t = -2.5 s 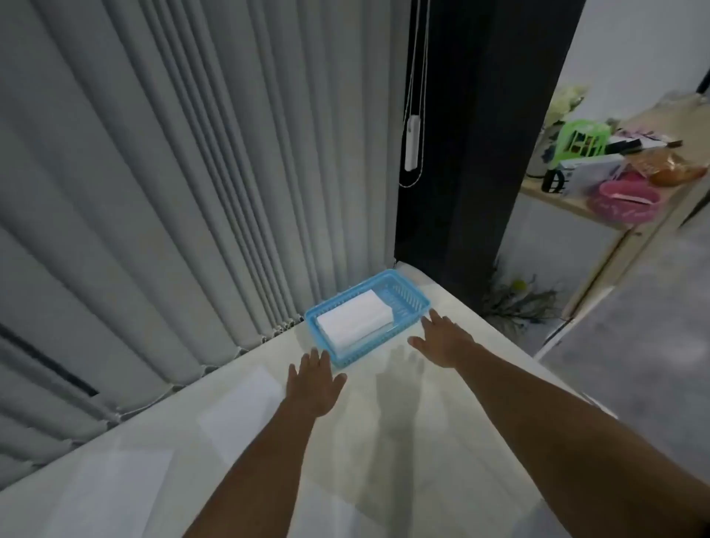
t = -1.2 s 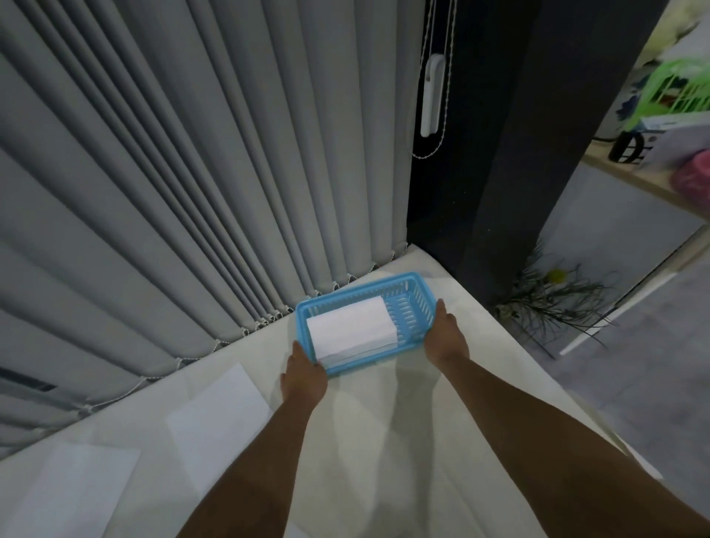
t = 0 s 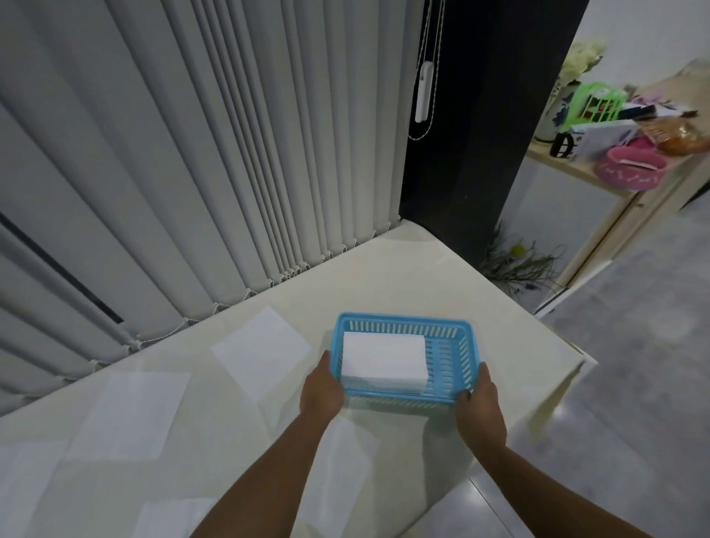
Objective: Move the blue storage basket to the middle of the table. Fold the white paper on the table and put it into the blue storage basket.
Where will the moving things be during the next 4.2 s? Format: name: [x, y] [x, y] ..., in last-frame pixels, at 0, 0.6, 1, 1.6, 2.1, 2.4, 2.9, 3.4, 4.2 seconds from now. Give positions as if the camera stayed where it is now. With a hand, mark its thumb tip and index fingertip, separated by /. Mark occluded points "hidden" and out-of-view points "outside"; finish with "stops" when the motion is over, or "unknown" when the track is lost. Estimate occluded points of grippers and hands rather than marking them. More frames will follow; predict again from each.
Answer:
white paper sheet: [336, 471] [336, 471] [336, 471] [337, 462] [308, 451] [313, 448] [314, 461] [290, 408] [311, 349]
left hand: [331, 377]/[327, 350] [290, 407]/[284, 391] [280, 460]/[259, 437] [269, 472]/[264, 469] [269, 480]/[270, 471] [300, 483]/[291, 489] [272, 472]/[262, 459] [250, 422]/[252, 428] [283, 337]/[280, 337]
right hand: [462, 389]/[475, 366] [371, 396]/[373, 363] [306, 410]/[292, 378] [303, 408]/[291, 404] [313, 407]/[313, 412] [328, 461]/[343, 438] [329, 422]/[309, 408] [315, 394]/[304, 369] [341, 362]/[338, 363]

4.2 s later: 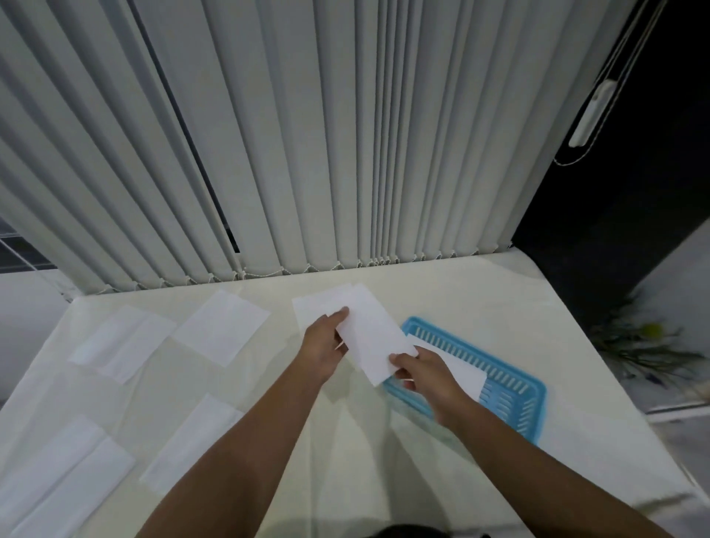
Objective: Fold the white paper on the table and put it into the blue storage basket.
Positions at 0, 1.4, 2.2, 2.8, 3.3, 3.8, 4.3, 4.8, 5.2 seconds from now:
white paper sheet: [372, 335] [440, 373] [438, 373] [439, 373] [439, 374] [432, 366] stops
white paper sheet: [316, 307] [316, 307] [316, 307] [316, 307] [316, 307] [316, 307] [316, 307] [334, 317] [333, 321]
left hand: [350, 312]/[349, 312] [402, 349]/[401, 352] [399, 346]/[399, 349] [396, 351]/[396, 353] [394, 355]/[396, 341] [386, 346]/[394, 326] [321, 333]/[324, 326] [298, 305]/[296, 297] [298, 307]/[297, 297]
right hand: [394, 358]/[390, 358] [484, 384]/[481, 384] [485, 387]/[482, 387] [474, 405]/[476, 407] [476, 403]/[480, 394] [458, 381]/[464, 371] [378, 311]/[382, 303] [352, 283]/[351, 279] [348, 285]/[344, 283]

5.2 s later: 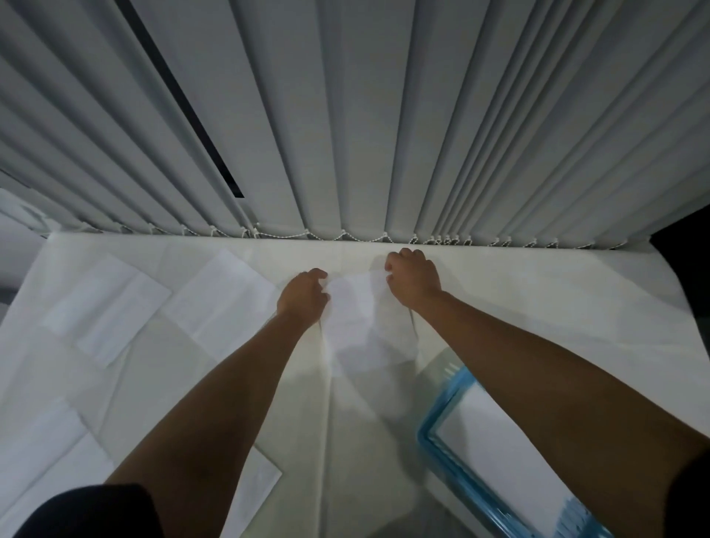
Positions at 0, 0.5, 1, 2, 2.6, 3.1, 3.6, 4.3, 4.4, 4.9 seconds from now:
white paper sheet: [367, 322] [370, 335] [376, 348] [378, 348] [365, 291] [379, 354] [426, 362] [507, 418] [518, 429] [521, 440]
left hand: [324, 294]/[324, 277] [327, 311]/[330, 300] [350, 358]/[342, 358] [357, 334]/[354, 334] [374, 324]/[370, 310] [371, 358]/[374, 346] [382, 345]/[382, 349] [466, 365]/[441, 398] [481, 373]/[459, 400] [490, 395]/[466, 395]
right hand: [394, 273]/[389, 265] [400, 295]/[389, 287] [407, 350]/[414, 352] [424, 340]/[419, 335] [400, 362]/[400, 383] [423, 383]/[433, 409] [481, 392]/[473, 407] [556, 450]/[561, 479] [558, 465]/[576, 457] [573, 503]/[585, 488]

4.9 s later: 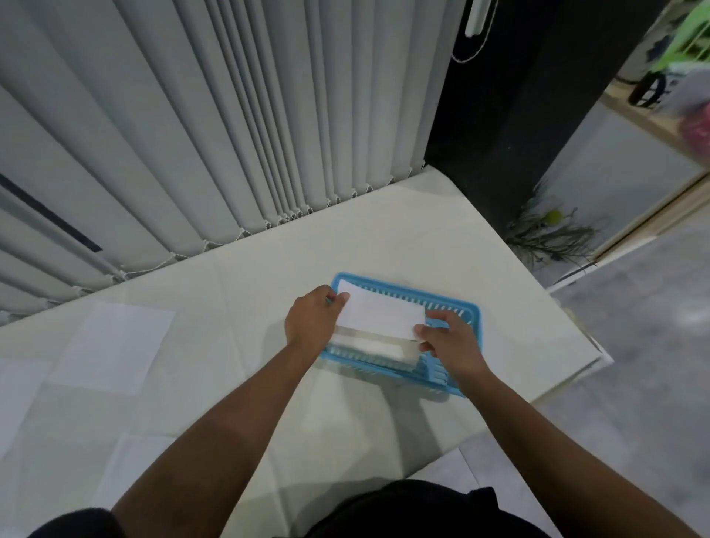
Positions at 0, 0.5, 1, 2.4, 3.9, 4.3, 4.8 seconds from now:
blue plastic basket: [402, 332] [402, 332] [402, 332] [399, 334] [260, 374] [266, 368] [266, 368]
white paper sheet: [379, 312] [376, 326] [377, 326] [230, 365] stops
white paper sheet: [131, 466] [131, 466] [131, 466] [131, 466] [131, 466] [131, 466] outside
left hand: [342, 290]/[333, 302] [341, 304]/[331, 301] [326, 307]/[329, 297] [314, 322]/[316, 312] [155, 361]/[171, 345] [114, 413]/[123, 397] [100, 517]/[77, 501]
right hand: [416, 326]/[424, 316] [406, 349]/[420, 339] [414, 337]/[431, 318] [453, 340]/[475, 310] [299, 400]/[318, 365] [237, 406]/[247, 368] [131, 451]/[127, 416]

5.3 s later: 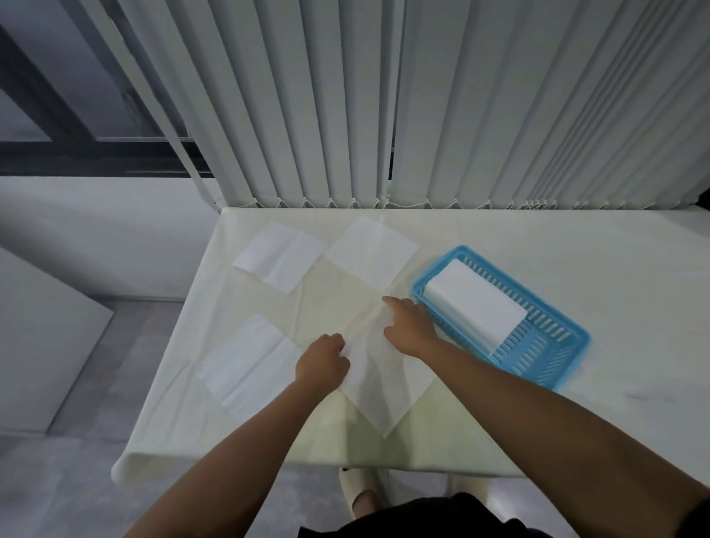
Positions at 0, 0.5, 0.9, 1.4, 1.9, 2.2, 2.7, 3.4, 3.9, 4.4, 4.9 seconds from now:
white paper sheet: [386, 372] [386, 365] [384, 364] [375, 371] [387, 363] [377, 299] [363, 284] [443, 271] [493, 280] [485, 293] [479, 296]
left hand: [338, 358]/[341, 353] [369, 358]/[362, 365] [360, 347]/[360, 340] [349, 352]/[350, 347] [373, 344]/[367, 343] [367, 295]/[357, 292] [362, 283]/[363, 286] [403, 259]/[402, 256] [447, 262]/[445, 262] [446, 267]/[441, 273] [437, 271]/[436, 280]
right hand: [387, 322]/[385, 297] [417, 329]/[409, 330] [429, 349]/[417, 342] [390, 357]/[399, 323] [406, 373]/[412, 350] [388, 332]/[384, 358] [404, 307]/[403, 312] [468, 289]/[476, 302] [525, 304]/[529, 307] [523, 316]/[526, 322] [520, 320]/[519, 323]

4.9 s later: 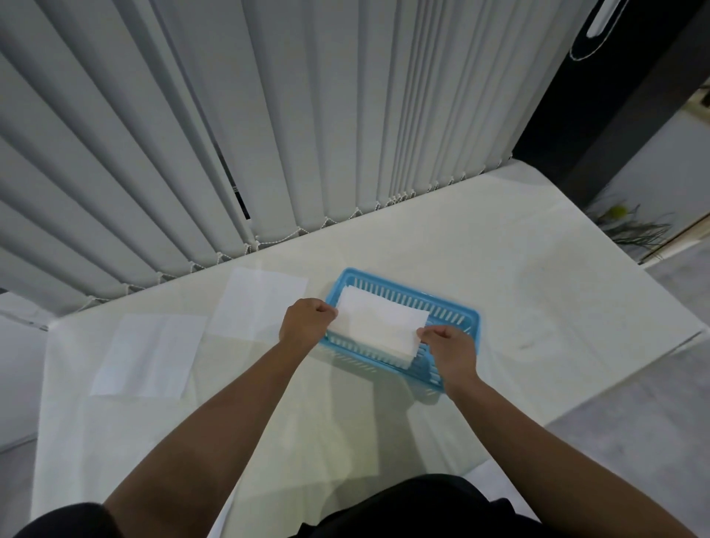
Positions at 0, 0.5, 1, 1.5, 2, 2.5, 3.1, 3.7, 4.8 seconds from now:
white paper sheet: [378, 321] [377, 321] [377, 320] [377, 320] [358, 318] stops
white paper sheet: [256, 305] [256, 305] [256, 305] [256, 305] [256, 305] [256, 305] [262, 309] [259, 319] [270, 340]
left hand: [332, 309]/[334, 318] [323, 311]/[331, 320] [326, 310]/[332, 310] [327, 308]/[331, 307] [300, 307]/[306, 303] [220, 331]/[221, 326] [215, 320]/[206, 314] [198, 327]/[207, 318] [244, 338]/[252, 333]
right hand: [421, 329]/[421, 334] [418, 327]/[418, 332] [417, 331]/[418, 334] [422, 331]/[418, 334] [415, 322]/[407, 316] [293, 290]/[285, 289] [244, 272]/[239, 261] [241, 280]/[236, 280] [291, 317]/[302, 321]

